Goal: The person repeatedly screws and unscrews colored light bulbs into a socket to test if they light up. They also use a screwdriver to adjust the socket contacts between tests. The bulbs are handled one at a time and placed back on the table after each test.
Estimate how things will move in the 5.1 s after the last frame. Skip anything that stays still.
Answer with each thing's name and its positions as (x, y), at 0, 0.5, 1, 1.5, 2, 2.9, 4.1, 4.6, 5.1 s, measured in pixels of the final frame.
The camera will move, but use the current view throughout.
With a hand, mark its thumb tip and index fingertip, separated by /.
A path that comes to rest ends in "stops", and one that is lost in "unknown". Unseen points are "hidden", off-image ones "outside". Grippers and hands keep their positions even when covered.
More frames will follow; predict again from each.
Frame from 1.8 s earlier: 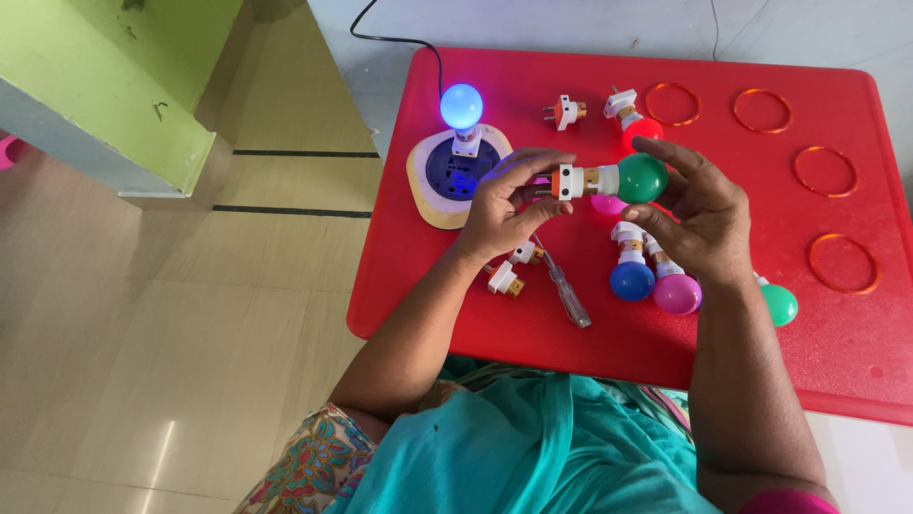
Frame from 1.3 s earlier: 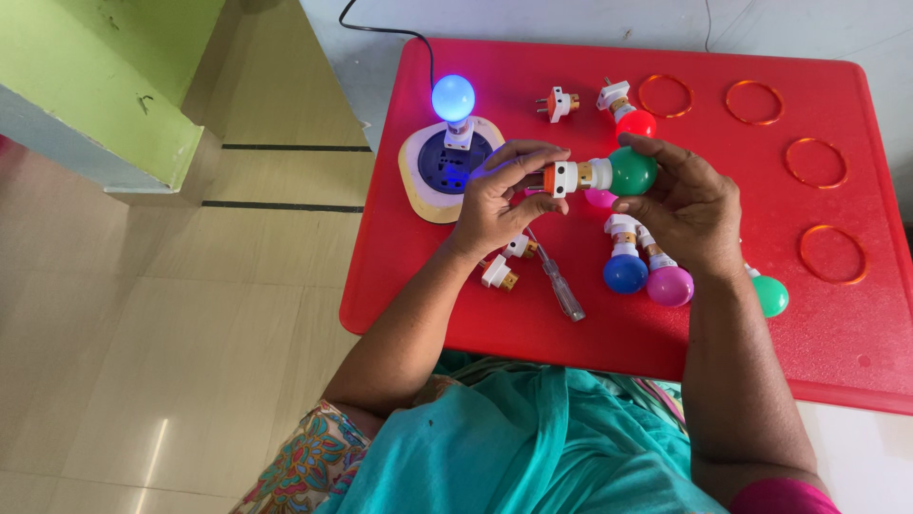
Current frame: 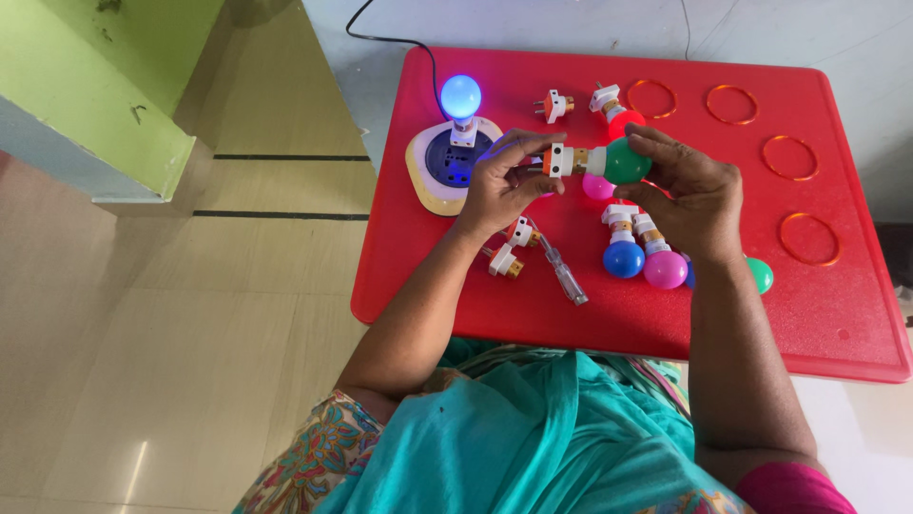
green light bulb: (622, 160) (616, 209) (576, 221) stops
white plug-in bulb socket: (561, 160) (517, 130) (523, 135) (530, 139) (544, 145) (546, 141) (565, 152) stops
pink light bulb: (598, 186) (598, 186) (598, 186) (598, 186) (603, 179) (643, 136) (628, 148) (626, 151) (623, 154)
left hand: (561, 184)/(562, 135) (507, 144)/(504, 107) (511, 146)/(509, 111) (520, 148)/(520, 113) (543, 162)/(539, 117) (522, 142)/(551, 115) (564, 178)/(559, 119) (570, 189)/(565, 133) (570, 191)/(567, 135)
right hand: (623, 186)/(636, 143) (605, 233)/(614, 189) (580, 243)/(571, 204) (629, 180)/(625, 148) (592, 194)/(592, 165) (639, 170)/(660, 121) (623, 176)/(638, 123) (624, 181)/(636, 124) (626, 183)/(639, 128)

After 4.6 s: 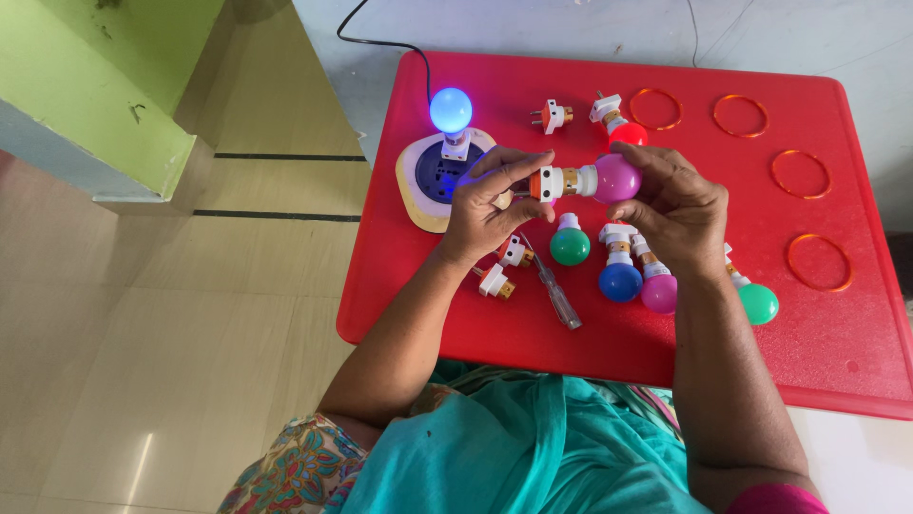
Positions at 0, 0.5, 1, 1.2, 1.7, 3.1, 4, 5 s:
left hand: (554, 216)/(548, 158) (554, 219)/(550, 160) (550, 204)/(552, 158) (555, 207)/(562, 171) (556, 208)/(554, 147) (558, 207)/(555, 161) (552, 208)/(553, 160) (549, 202)/(548, 153)
right hand: (611, 210)/(624, 150) (613, 212)/(626, 154) (611, 206)/(627, 149) (625, 203)/(636, 139) (610, 208)/(625, 164) (612, 202)/(630, 148) (611, 211)/(631, 146) (604, 211)/(628, 170)

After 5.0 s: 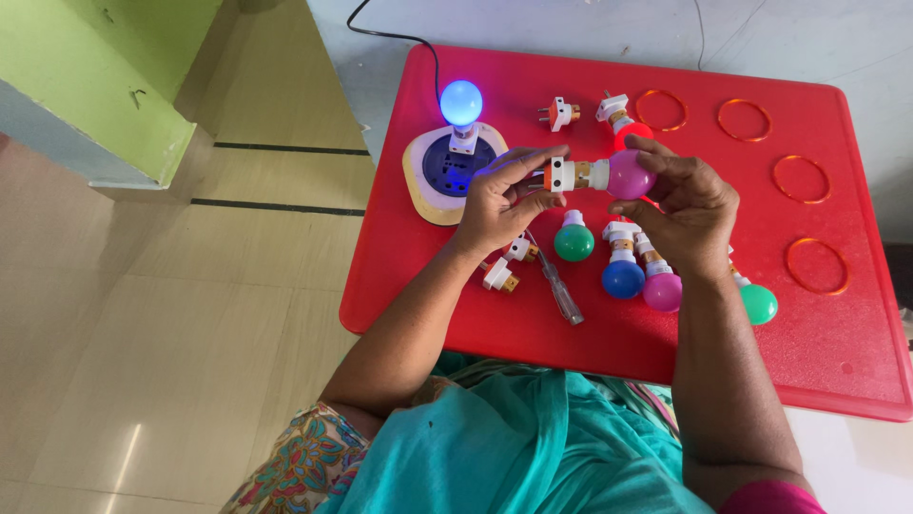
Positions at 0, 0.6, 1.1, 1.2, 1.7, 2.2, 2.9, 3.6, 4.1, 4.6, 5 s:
white plug-in bulb socket: (564, 174) (489, 130) (508, 134) (512, 133) (515, 134) (524, 138) (548, 157) (536, 140) (536, 145) (540, 155) (540, 159)
pink light bulb: (626, 174) (696, 147) (594, 183) (592, 185) stops
red light bulb: hidden (641, 194) (641, 194) (641, 194) (641, 194) (644, 194) (583, 179) (567, 168) (562, 169) (563, 178) (570, 175)
green bulb with plug-in socket: (750, 296) (750, 296) (750, 296) (750, 296) (750, 296) (750, 296) (750, 296) (737, 273) (675, 193) (645, 200) (645, 200)
left hand: (563, 195)/(564, 146) (500, 153)/(469, 107) (519, 158)/(496, 113) (522, 158)/(500, 111) (525, 159)/(504, 114) (535, 164)/(514, 116) (524, 177)/(553, 131) (520, 156)/(549, 118) (521, 159)/(549, 120) (526, 169)/(553, 126) (522, 175)/(549, 133)
right hand: (616, 206)/(642, 165) (678, 170)/(714, 119) (611, 204)/(594, 164) (607, 206)/(592, 167) (679, 146)/(684, 103) (644, 180)/(664, 163) (561, 203)/(591, 145) (731, 270)/(741, 257) (672, 185)/(676, 180) (651, 158)/(660, 134) (562, 199)/(590, 147)

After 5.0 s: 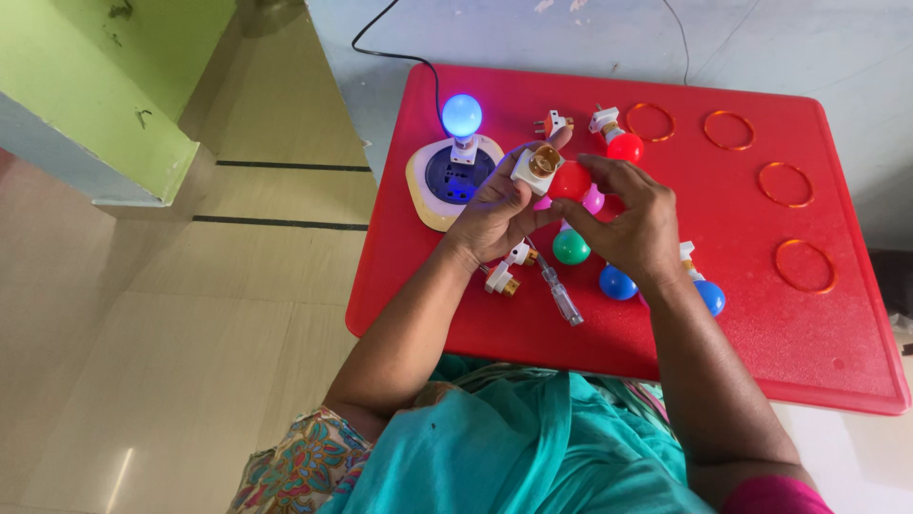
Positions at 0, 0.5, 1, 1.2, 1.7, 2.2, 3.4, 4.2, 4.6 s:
white plug-in bulb socket: (538, 167) (542, 163) (549, 168) (546, 169) (548, 178) (552, 180) (550, 179) (695, 175) (674, 177)
red light bulb: (568, 181) (616, 166) (621, 168) (616, 170) (609, 177) (606, 179) (607, 185) (735, 199) (706, 200)
left hand: (521, 182)/(546, 143) (541, 180)/(540, 134) (549, 190)/(550, 144) (548, 193)/(548, 142) (551, 209)/(548, 155) (552, 206)/(550, 157) (549, 204)/(549, 156) (517, 160)/(523, 133) (523, 162)/(533, 147)
right hand: (560, 205)/(585, 155) (620, 191)/(636, 137) (614, 195)/(632, 158) (607, 202)/(634, 151) (602, 208)/(627, 153) (602, 208)/(622, 159) (601, 214)/(615, 155) (748, 185)/(751, 187) (724, 183)/(720, 191)

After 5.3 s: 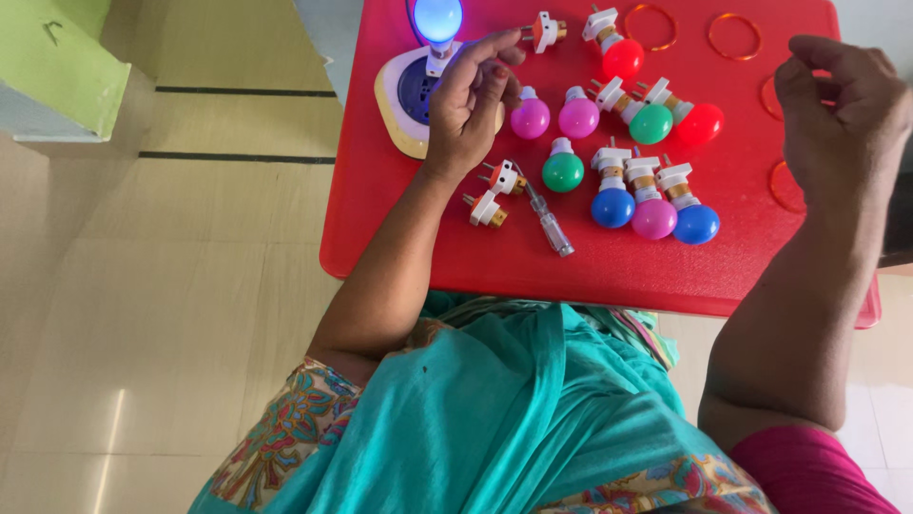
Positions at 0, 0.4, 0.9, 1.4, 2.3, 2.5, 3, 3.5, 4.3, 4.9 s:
green light bulb: (562, 168) (553, 174) (623, 122) (582, 184) (567, 170) stops
white plug-in bulb socket: (506, 178) (506, 178) (506, 178) (508, 176) (515, 56) (518, 50) (519, 64) (520, 63) (530, 68) (539, 69)
clear tester screwdriver: (548, 220) (548, 220) (548, 220) (548, 220) (527, 207) (596, 193) (673, 127) (653, 74) (639, 82) (655, 88)
left hand: (505, 72)/(512, 37) (504, 82)/(510, 45) (536, 113)/(541, 100) (505, 198)/(494, 171) (491, 61)/(506, 19) (497, 66)/(503, 13) (487, 66)/(520, 24) (489, 64)/(520, 30) (499, 66)/(528, 36) (500, 64)/(527, 37)
right hand: (785, 85)/(795, 55) (546, 199)/(557, 147) (621, 143)/(635, 101) (579, 211)/(588, 161) (528, 235)/(535, 224) (598, 201)/(603, 191) (666, 143)/(720, 116) (665, 85)/(698, 67) (637, 95)/(669, 79) (651, 104)/(686, 88)

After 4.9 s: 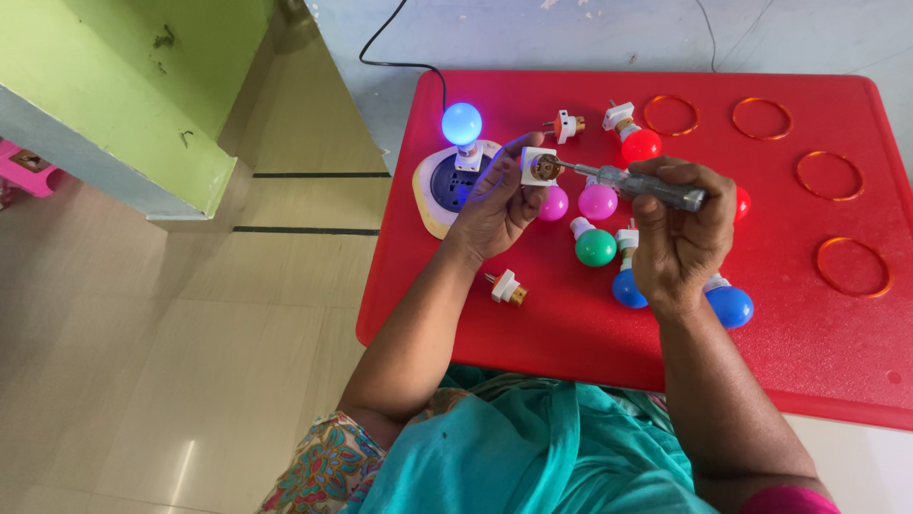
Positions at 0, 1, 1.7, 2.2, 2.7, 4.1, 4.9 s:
clear tester screwdriver: (639, 184) (650, 181) (659, 188) (654, 191) (650, 197) (658, 184) (656, 178)
left hand: (509, 162)/(536, 138) (525, 175)/(549, 141) (517, 174)/(556, 148) (517, 171)/(555, 148) (520, 173)/(550, 141) (545, 195)/(534, 153) (552, 200)/(540, 160)
right hand: (641, 196)/(674, 181) (650, 190)/(680, 175) (667, 198)/(699, 181) (653, 203)/(689, 185) (646, 207)/(685, 190) (655, 197)/(683, 159) (652, 188)/(743, 147)

